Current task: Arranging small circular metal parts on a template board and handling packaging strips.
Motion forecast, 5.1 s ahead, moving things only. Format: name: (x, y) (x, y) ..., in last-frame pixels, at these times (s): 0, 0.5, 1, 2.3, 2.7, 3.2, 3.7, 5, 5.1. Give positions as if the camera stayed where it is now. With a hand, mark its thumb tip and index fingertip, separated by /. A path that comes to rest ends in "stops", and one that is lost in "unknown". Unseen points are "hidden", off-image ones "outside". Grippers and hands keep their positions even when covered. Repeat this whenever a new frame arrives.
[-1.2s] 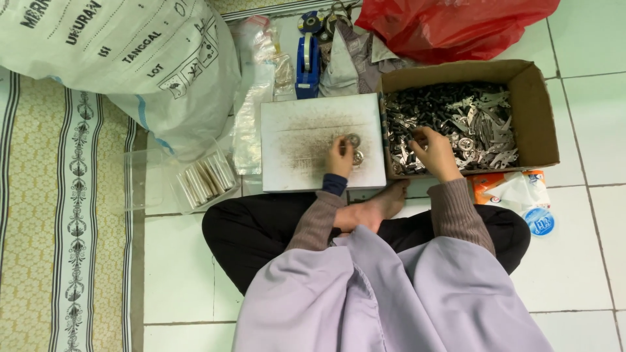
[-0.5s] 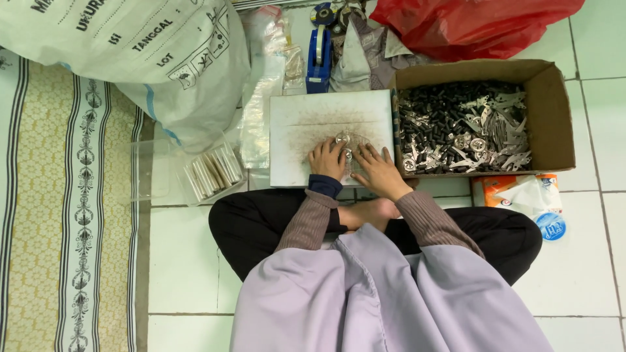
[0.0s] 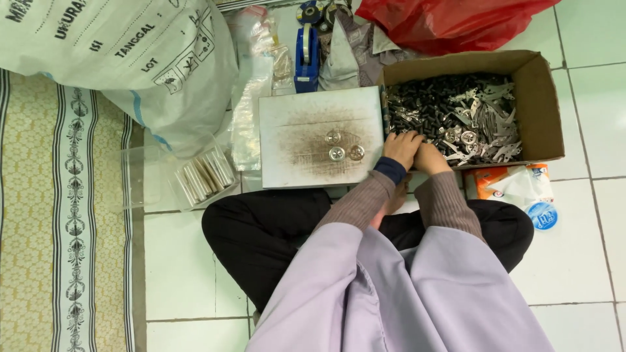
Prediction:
round silver metal disc: (334, 137) (334, 137) (334, 137) (329, 137) (328, 138) (326, 138) hidden (320, 136) (320, 136)
round silver metal disc: (336, 154) (336, 154) (336, 154) (334, 154) (331, 153) (330, 153) hidden (322, 150) (322, 150)
round silver metal disc: hidden hidden (426, 140) (346, 136) (347, 137) (347, 136) (341, 135) stops
left hand: (414, 145)/(422, 138) (406, 139)/(408, 146) (420, 141)/(420, 136) (335, 151)/(333, 134) (333, 152)/(328, 136) (332, 153)/(331, 137) (340, 147)/(339, 128) (416, 151)/(419, 138) (417, 152)/(418, 136)
right hand: (416, 153)/(417, 148) (415, 153)/(415, 154) (430, 144)/(430, 139) (360, 157)/(349, 141) (350, 159)/(345, 142) (348, 155)/(345, 139) (367, 141)/(367, 121) (423, 149)/(424, 147) (422, 145)/(423, 142)

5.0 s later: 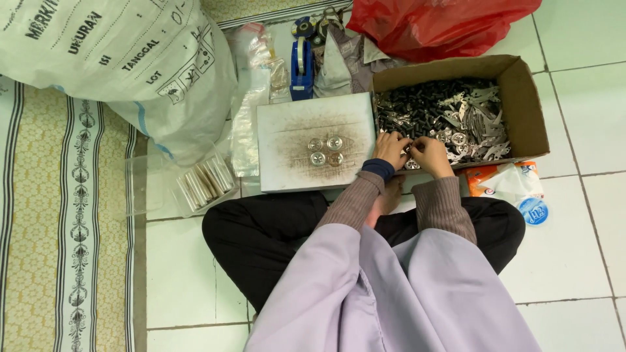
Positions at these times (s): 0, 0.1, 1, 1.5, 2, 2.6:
round silver metal disc: (407, 148) (401, 148) (354, 156) (352, 158) (356, 150) (356, 150)
left hand: (407, 154)/(409, 141) (407, 153)/(407, 138) (348, 161)/(344, 155) (361, 156)/(351, 145) (423, 150)/(424, 147) (414, 147)/(415, 139)
right hand: (413, 150)/(414, 148) (410, 146)/(411, 143) (358, 156)/(357, 151) (387, 135)/(390, 128) (425, 152)/(430, 152) (419, 144)/(422, 143)

